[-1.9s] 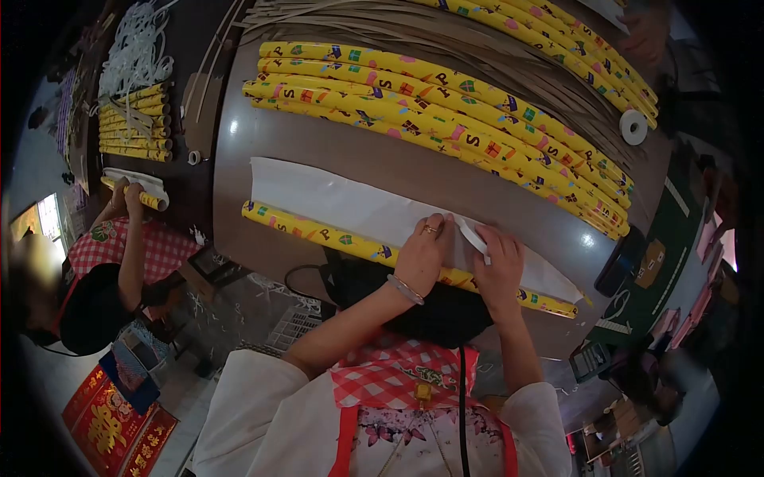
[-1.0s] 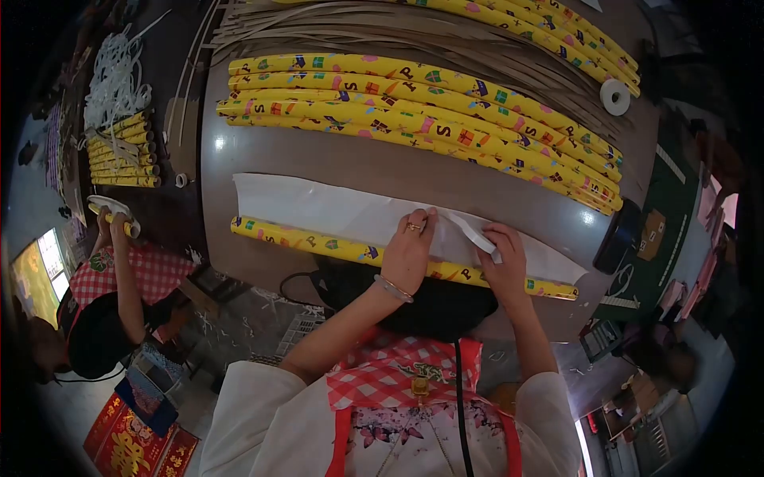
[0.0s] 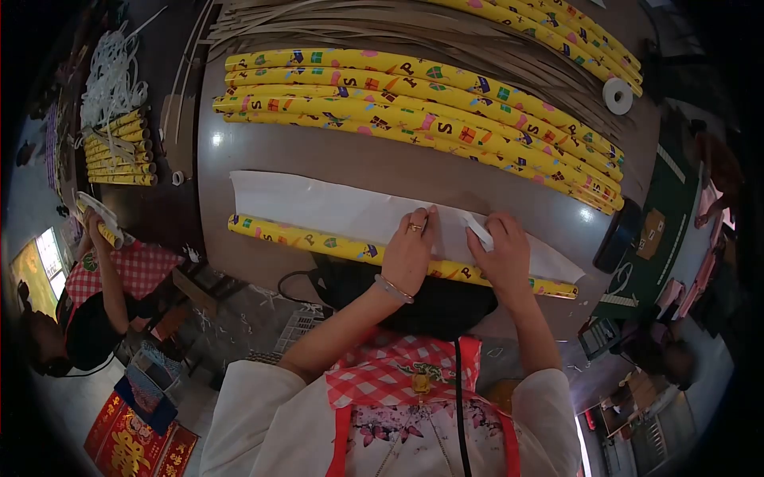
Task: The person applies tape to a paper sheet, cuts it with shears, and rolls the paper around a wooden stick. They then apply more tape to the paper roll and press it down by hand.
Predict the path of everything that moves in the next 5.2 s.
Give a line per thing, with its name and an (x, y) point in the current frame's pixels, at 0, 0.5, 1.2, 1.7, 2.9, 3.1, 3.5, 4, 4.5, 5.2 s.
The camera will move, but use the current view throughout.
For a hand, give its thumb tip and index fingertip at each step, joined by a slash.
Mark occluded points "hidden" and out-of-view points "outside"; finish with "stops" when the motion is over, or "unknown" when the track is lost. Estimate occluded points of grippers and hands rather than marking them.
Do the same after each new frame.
white tape roll: (481, 234) (481, 232) (502, 242) (502, 239) (521, 248) (523, 248) (522, 244) (521, 241) (536, 249) (537, 245)
partly rolled yellow wrapping paper sheet: (408, 235) (410, 235) (414, 233) (416, 234) (429, 237) (433, 239) (434, 239) (440, 241) (454, 243) (456, 242)
left hand: (431, 248)/(434, 207) (449, 244)/(460, 208) (454, 243)/(465, 210) (455, 244)/(466, 208) (462, 245)/(480, 214) (464, 245)/(482, 215) (470, 247)/(496, 214) (490, 250)/(505, 221) (487, 249)/(508, 222) (492, 249)/(518, 226)
right hand: (472, 232)/(487, 225) (472, 232)/(486, 225) (497, 247)/(504, 232) (502, 249)/(506, 231) (522, 256)/(528, 239) (524, 256)/(530, 240) (525, 254)/(530, 238) (519, 251)/(528, 236) (536, 257)/(544, 245) (539, 255)/(547, 242)

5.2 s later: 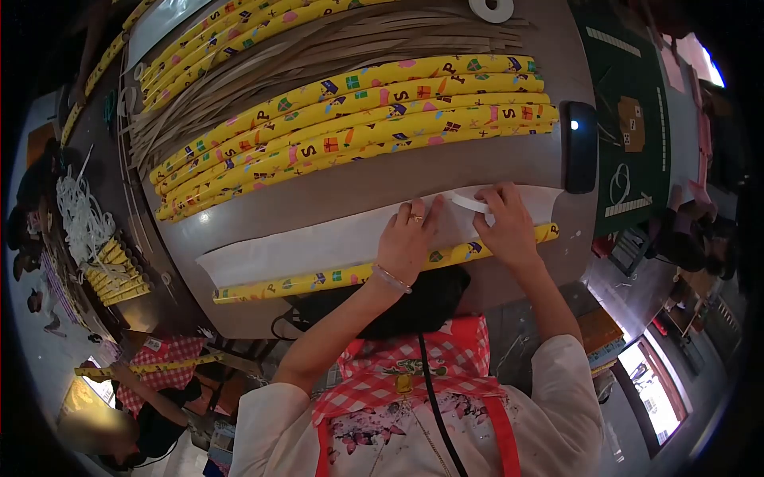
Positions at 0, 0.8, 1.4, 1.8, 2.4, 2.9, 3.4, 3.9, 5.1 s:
white tape roll: (474, 205) (483, 203) (496, 199) (499, 198) (537, 196) (578, 204) (583, 190) (589, 198) (585, 201)
partly rolled yellow wrapping paper sheet: (384, 241) (381, 242) (388, 240) (394, 236) (402, 234) (421, 233) stops
left hand: (430, 229)/(441, 196) (438, 229)/(447, 196) (442, 225)/(456, 194) (446, 220)/(461, 191) (455, 226)/(465, 191) (457, 225)/(467, 191) (456, 224)/(466, 191) (457, 224)/(466, 191) (463, 229)/(482, 191)
right hand: (482, 214)/(482, 197) (489, 214)/(490, 196) (508, 210)/(508, 191) (500, 208)/(504, 189) (544, 204)/(548, 186) (573, 210)/(585, 200) (568, 192)/(586, 189) (573, 197)/(591, 197) (571, 195)/(590, 199)

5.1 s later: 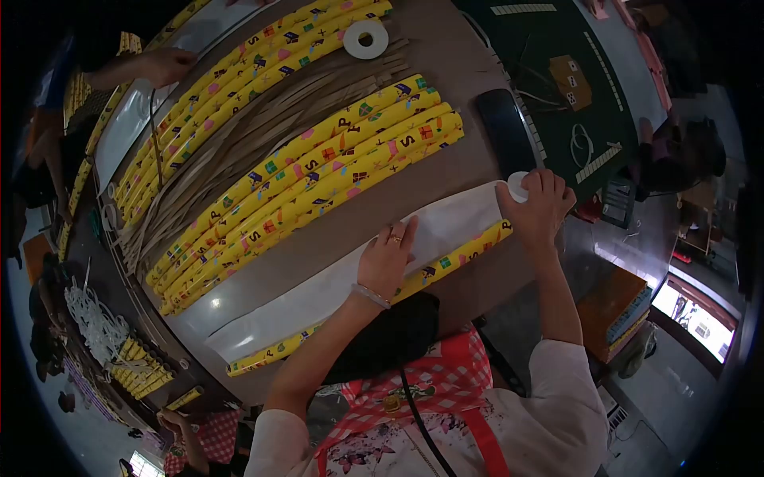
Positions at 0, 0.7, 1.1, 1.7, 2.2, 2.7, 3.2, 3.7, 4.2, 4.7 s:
partly rolled yellow wrapping paper sheet: (374, 274) (374, 273) (378, 271) (382, 268) (378, 269) (380, 269) (388, 264) (387, 257) stops
left hand: (411, 258)/(415, 218) (411, 257)/(418, 212) (412, 257)/(421, 208) (410, 257)/(429, 205) (412, 256)/(435, 199) (418, 237)/(434, 202) (423, 219)/(438, 200) (428, 208)/(451, 188) (432, 205)/(451, 183) (429, 207)/(457, 184)
right hand: (505, 187)/(527, 183) (506, 185)/(527, 179) (508, 184)/(528, 178) (506, 182)/(526, 174) (507, 186)/(525, 181) (504, 180)/(522, 175) (502, 181)/(521, 175) (501, 174)/(517, 167) (498, 176)/(510, 167) (497, 177)/(504, 168)

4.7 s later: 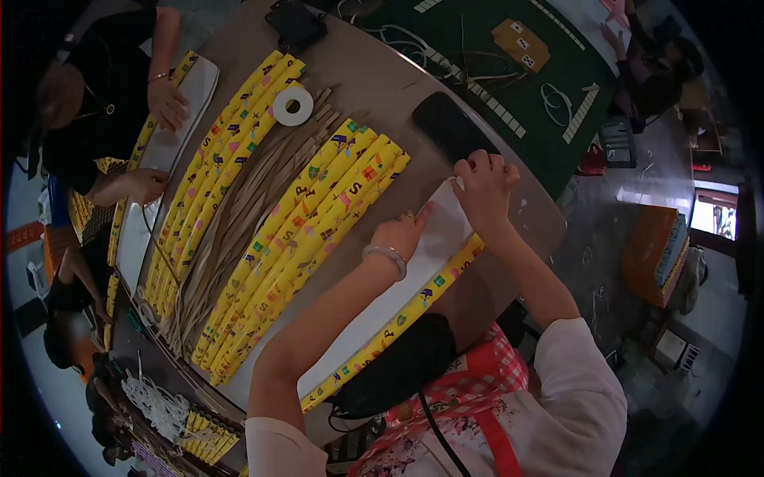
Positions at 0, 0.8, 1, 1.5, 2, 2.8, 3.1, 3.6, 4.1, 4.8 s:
white tape roll: (466, 180) (454, 211) (447, 214) (441, 209) (438, 212) (475, 208) (497, 207) (492, 214) stops
partly rolled yellow wrapping paper sheet: (380, 292) (370, 317) (367, 321) (366, 321) (362, 324) (367, 320) (369, 325) (348, 348) (327, 358) (321, 367)
left hand: (405, 235)/(425, 203) (369, 306)/(373, 279) (393, 282)/(392, 257) (421, 234)/(420, 229) (418, 233)/(417, 229) (418, 233)/(418, 229) (419, 235)/(414, 214) (391, 349)/(385, 343) (298, 365)/(298, 361) (261, 399)/(245, 396)
right hand: (459, 182)/(460, 172) (446, 220)/(448, 210) (434, 231)/(436, 220) (437, 231)/(435, 221) (434, 234)/(430, 228) (467, 233)/(468, 230) (490, 231)/(491, 219) (418, 309)/(411, 305) (343, 317)/(347, 311) (349, 318)/(353, 309)

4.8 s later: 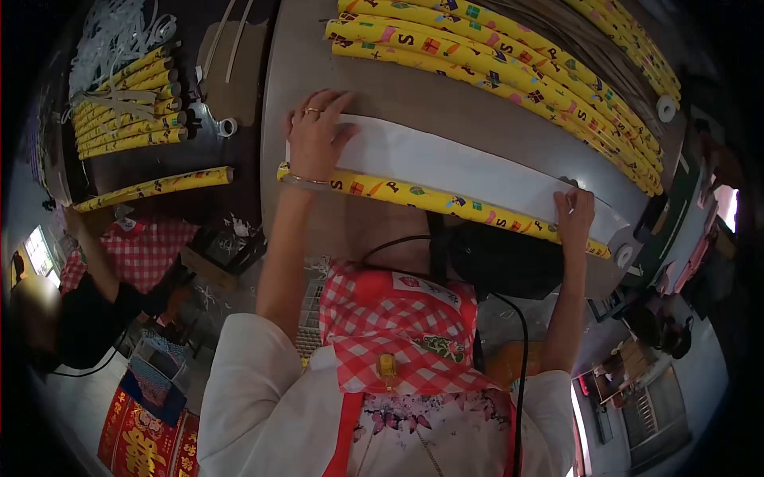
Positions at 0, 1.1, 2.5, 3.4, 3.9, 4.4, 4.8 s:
teal-handled shears: hidden hidden outside (503, 217) (478, 269) (435, 219) (425, 217)
left hand: (350, 125)/(346, 98) (355, 134)/(361, 123) outside (493, 270)/(530, 183) (450, 284)/(479, 270) (388, 142)/(394, 127) (390, 141)/(396, 130)
right hand: (558, 195)/(570, 196) (528, 189)/(534, 184) (466, 161)/(467, 154) (560, 217)/(528, 209) (506, 305)/(468, 254) (445, 239)/(416, 211) (447, 206)/(401, 211)

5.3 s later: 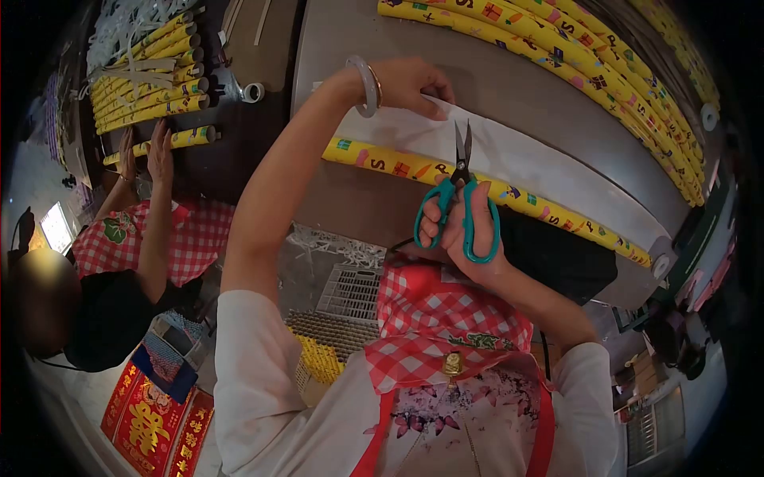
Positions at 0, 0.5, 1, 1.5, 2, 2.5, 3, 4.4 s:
partly rolled yellow wrapping paper sheet: (504, 167) (504, 165) (504, 166) (505, 167) (506, 168) (510, 169) (510, 169) (529, 171)
teal-handled shears: (461, 191) (450, 187) (443, 182) (438, 179) (438, 178) (443, 176) (444, 175) (540, 227)
left hand: (443, 120)/(444, 107) (442, 120)/(441, 107) (442, 121)/(440, 109) (440, 125)/(437, 114) (442, 124)/(438, 115) (440, 124)/(437, 113) (440, 122)/(438, 113) (435, 93)/(435, 72)
right hand: (493, 177)/(438, 200) (479, 173)/(426, 181) (461, 173)/(421, 182) (434, 173)/(422, 171) (430, 172)/(420, 174) (445, 168)/(427, 180) (446, 168)/(428, 182) (548, 226)/(519, 219)

